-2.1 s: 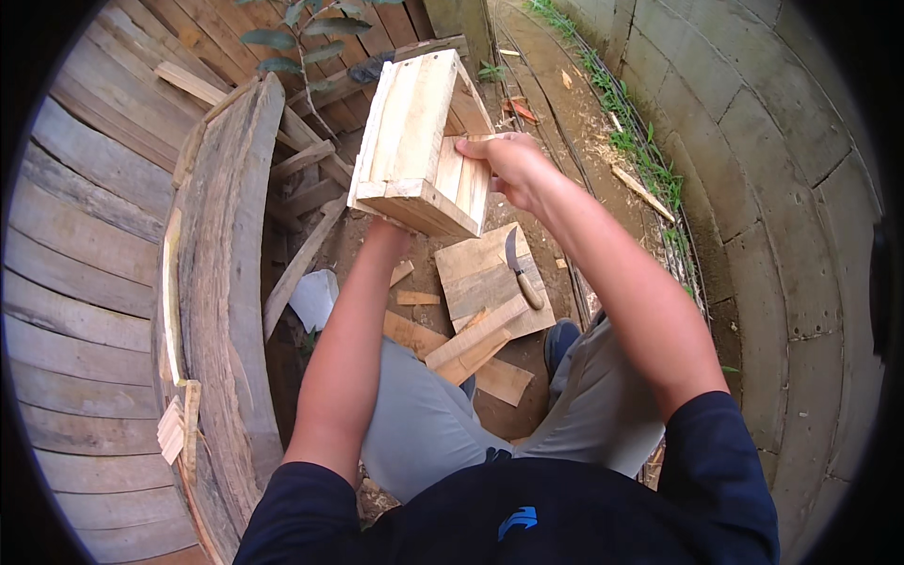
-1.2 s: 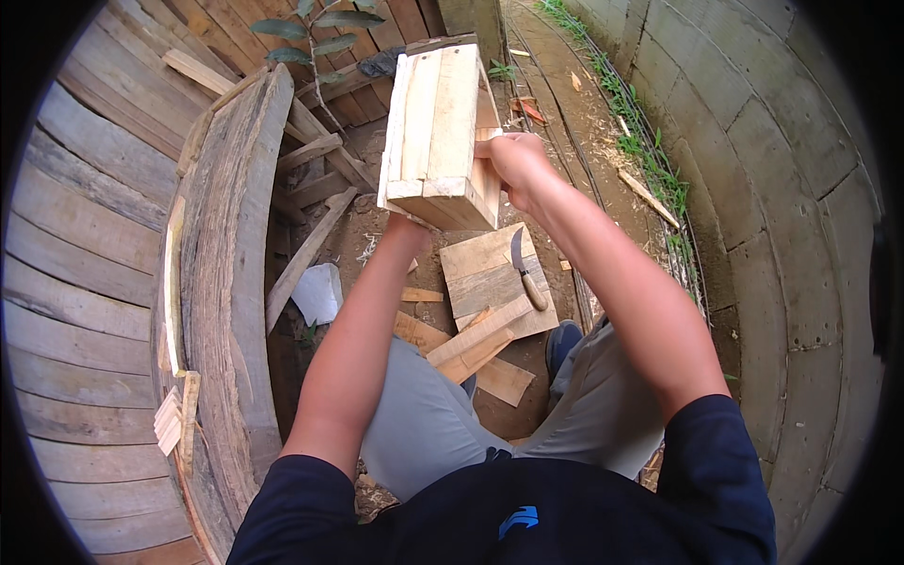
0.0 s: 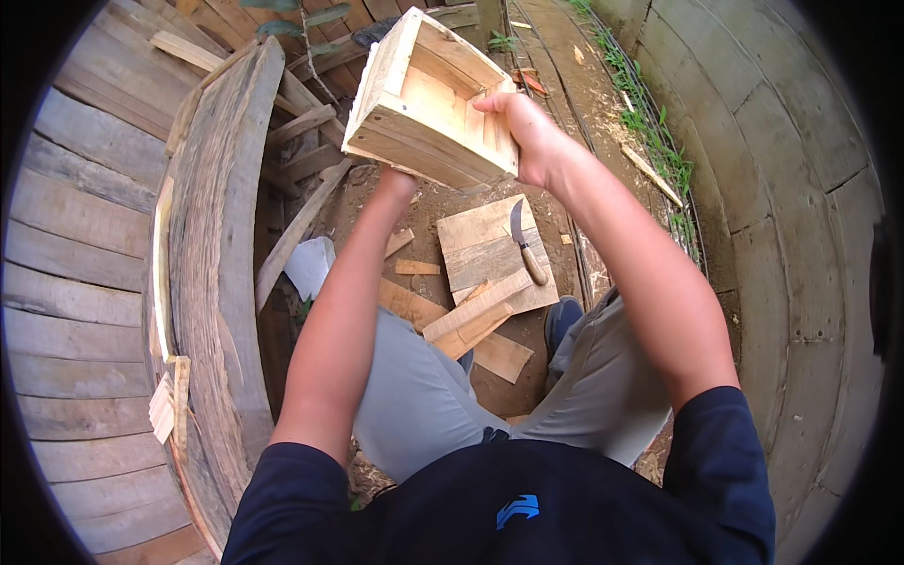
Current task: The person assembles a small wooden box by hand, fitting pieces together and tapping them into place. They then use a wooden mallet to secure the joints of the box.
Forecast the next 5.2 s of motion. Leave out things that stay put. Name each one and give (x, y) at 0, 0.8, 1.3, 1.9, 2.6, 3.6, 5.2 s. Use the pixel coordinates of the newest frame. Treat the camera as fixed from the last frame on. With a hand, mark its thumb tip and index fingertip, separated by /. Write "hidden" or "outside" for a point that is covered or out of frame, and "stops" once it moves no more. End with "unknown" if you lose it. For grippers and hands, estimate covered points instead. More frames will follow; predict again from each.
small open wooden box: (431, 102) (460, 123) (454, 127) (469, 158) (478, 154) (495, 163) (470, 138)
left hand: (398, 118)/(417, 114) (410, 107)/(422, 116) (397, 98)/(427, 109) (419, 123)/(399, 97) (478, 185)/(455, 129) (483, 153)/(460, 129) (479, 159)/(438, 101)
right hand: (476, 102)/(463, 112) (488, 104)/(503, 105) (481, 79)/(483, 98) (465, 136)/(495, 109) (509, 173)/(478, 105) (505, 145)/(489, 107) (476, 154)/(469, 93)

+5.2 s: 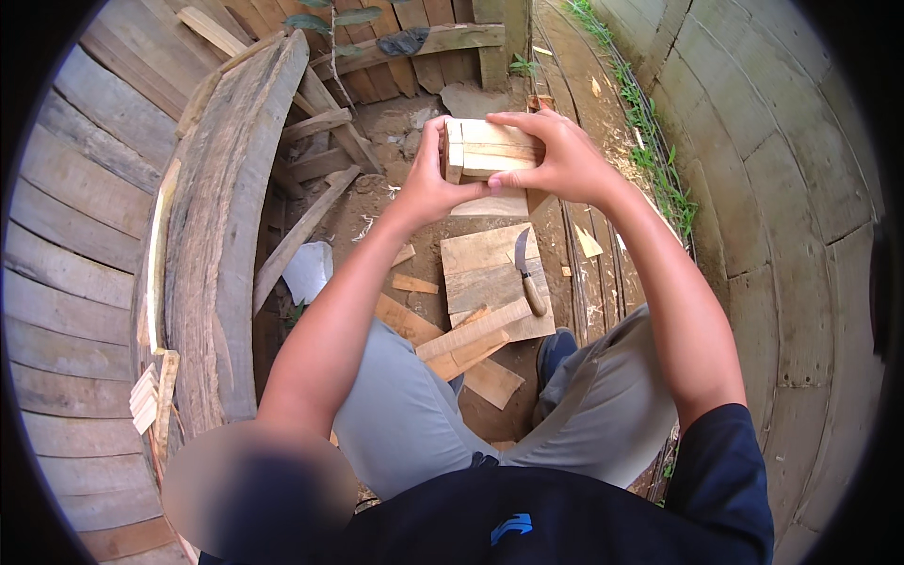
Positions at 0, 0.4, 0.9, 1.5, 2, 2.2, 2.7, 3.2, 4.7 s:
small open wooden box: (490, 164) (487, 164) (492, 210) (481, 199) (461, 218) (461, 217) (467, 213) (474, 214) (391, 192)
left hand: (496, 186)/(462, 122) (474, 179)/(450, 121) (497, 224)/(482, 188) (493, 193)/(452, 141) (467, 189)/(432, 160) (446, 186)/(419, 169) (448, 185)/(434, 162) (442, 195)/(438, 173) (343, 164)/(340, 151)
right hand: (496, 182)/(495, 118) (505, 195)/(491, 102) (506, 217)/(481, 149) (489, 193)/(453, 152) (467, 205)/(439, 141) (485, 214)/(455, 171) (485, 189)/(471, 173) (493, 191)/(479, 179) (479, 335)/(443, 321)

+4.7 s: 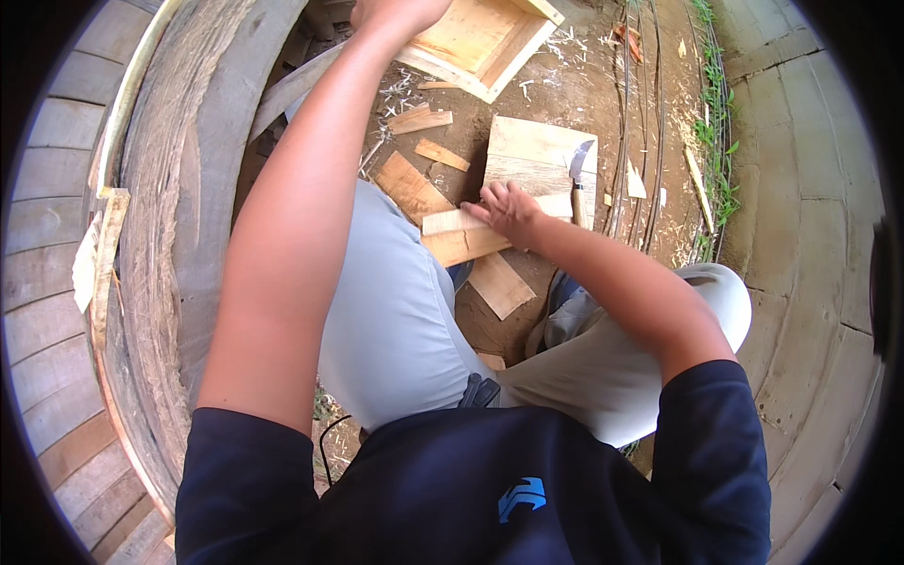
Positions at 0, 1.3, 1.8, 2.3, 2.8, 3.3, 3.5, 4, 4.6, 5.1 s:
small open wooden box: (477, 35) (469, 38) (468, 33) (483, 44) (484, 52) (492, 86) (497, 85) (511, 82) (515, 103) (528, 157)
curved knife with wooden handle: (579, 184) (577, 177) (654, 114) hidden outside outside stops
thick pale wooden stick: (130, 85) (130, 85) (130, 85) (130, 85) (130, 85) (130, 85) (133, 82) (84, 85) hidden (660, 88)
narrow pale wooden slat: (494, 215) (404, 95) stops
flat light-brown wooden plank: (469, 243) (391, 151) stops
left hand: outside (432, 8)/outside (471, 19)/(465, 2) (494, 25)/(479, 8) (480, 8)/(473, 17) outside outside/(539, 1) (573, 25)/(564, 11) (507, 76)/(507, 58) (517, 115)/(528, 107)
right hand: (503, 232)/(466, 203) (559, 186)/(589, 185) (634, 110)/(630, 121) outside (208, 0)/outside (190, 31)/(149, 52) (123, 96)/(99, 126) unknown

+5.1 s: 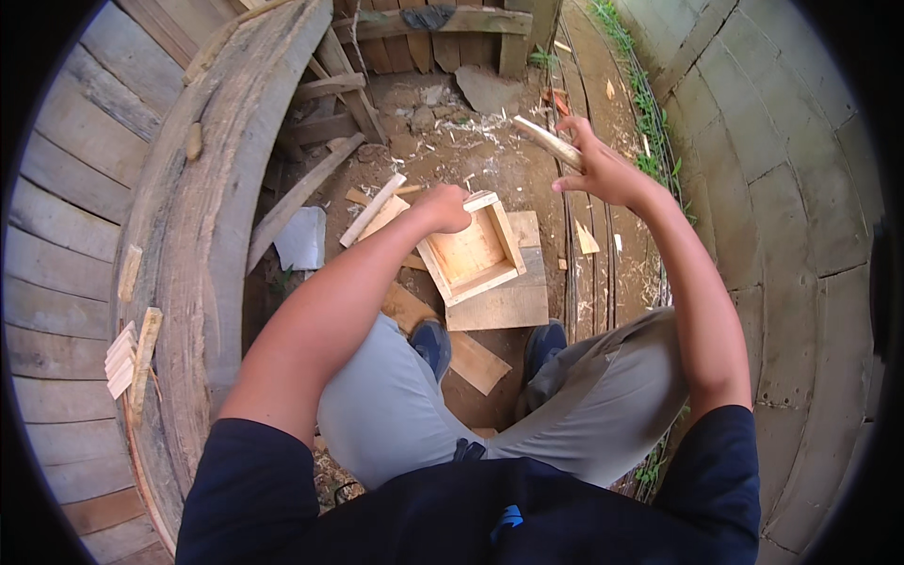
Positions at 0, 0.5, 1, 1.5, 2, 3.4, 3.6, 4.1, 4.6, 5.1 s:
small open wooden box: (470, 250) (491, 277) stops
thick pale wooden stick: (568, 153) (569, 166) (551, 147) (536, 149) (526, 142) (495, 148) (495, 149) (495, 143) (533, 155) (535, 175)
left hand: (459, 214)/(469, 203) (488, 253)/(488, 227) (380, 14)/outside unknown
right hand: (556, 177)/(560, 130) (562, 180)/(554, 147) (534, 153)/(518, 122) (518, 166)/(502, 135) (518, 164)/(499, 136) (521, 182)/(501, 165) (516, 180)/(495, 160) (509, 175)/(484, 151) (525, 172)/(501, 142) (535, 182)/(509, 154)

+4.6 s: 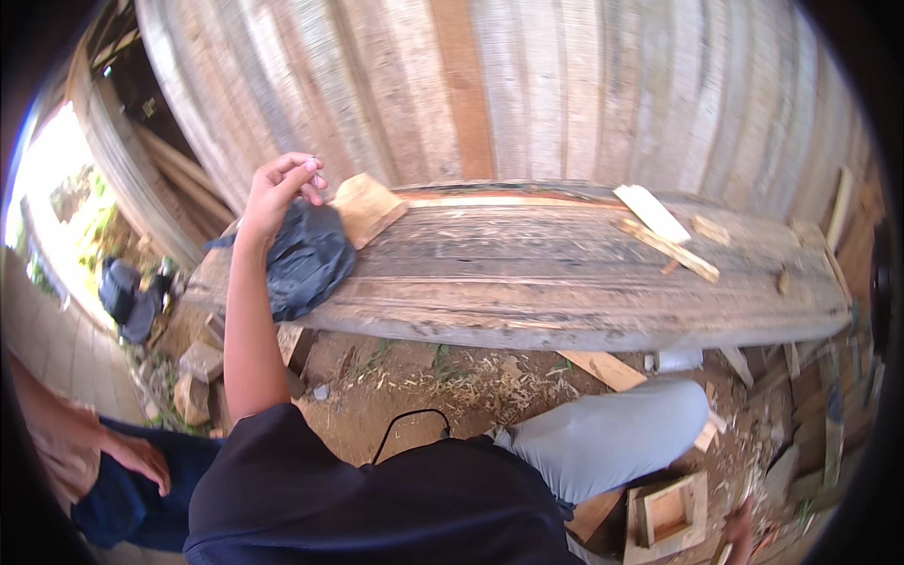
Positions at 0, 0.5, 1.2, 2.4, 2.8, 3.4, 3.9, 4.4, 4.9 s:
thick pale wooden stick: (737, 523) (736, 525) outside (754, 550) stops
left hand: (307, 164)/(317, 166) (730, 429)/(728, 425) (707, 500)/(706, 499) (699, 498)/(692, 500) (698, 498)/(690, 496) (695, 501)/(691, 501) (711, 483)/(704, 486) (685, 497)/(705, 486) (685, 503)/(705, 491)
right hand: (726, 520)/(749, 494) (734, 525)/(751, 501) outside/(747, 559) (746, 556)/(745, 554) (746, 558)/(745, 554) (744, 558)/(743, 555) (744, 552)/(752, 539) (746, 552)/(750, 545) (747, 552)/(748, 545)

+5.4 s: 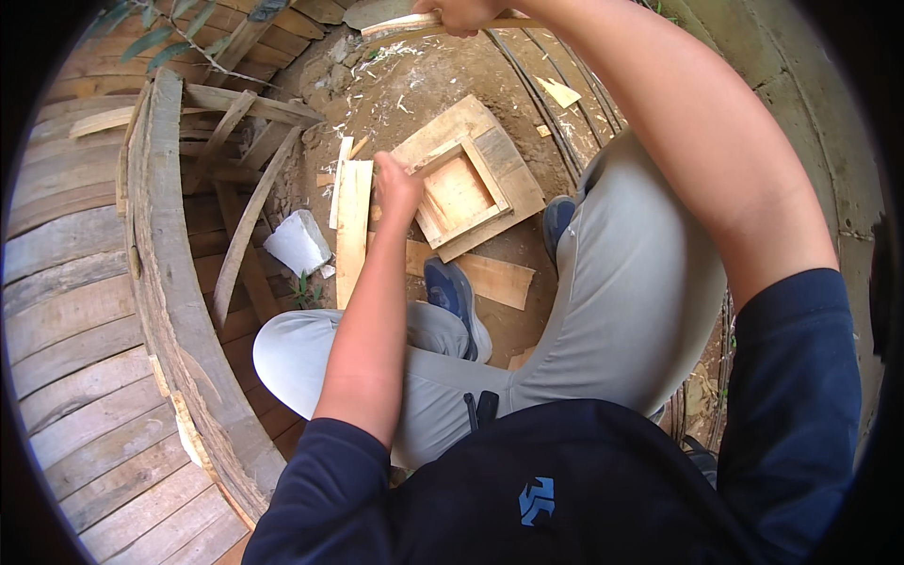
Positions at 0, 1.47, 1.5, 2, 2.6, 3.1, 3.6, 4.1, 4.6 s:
small open wooden box: (458, 192) (474, 175) (476, 174) (471, 179) (456, 190) (459, 199) (471, 184) (469, 190) (473, 167)
left hand: (422, 183)/(385, 167) (439, 154)/(398, 148) (439, 153)/(399, 147) (431, 163)/(387, 171) (451, 158)/(426, 136) (440, 161)/(414, 144) (437, 178)/(400, 179) (437, 166)/(420, 144) (433, 151)/(418, 128)

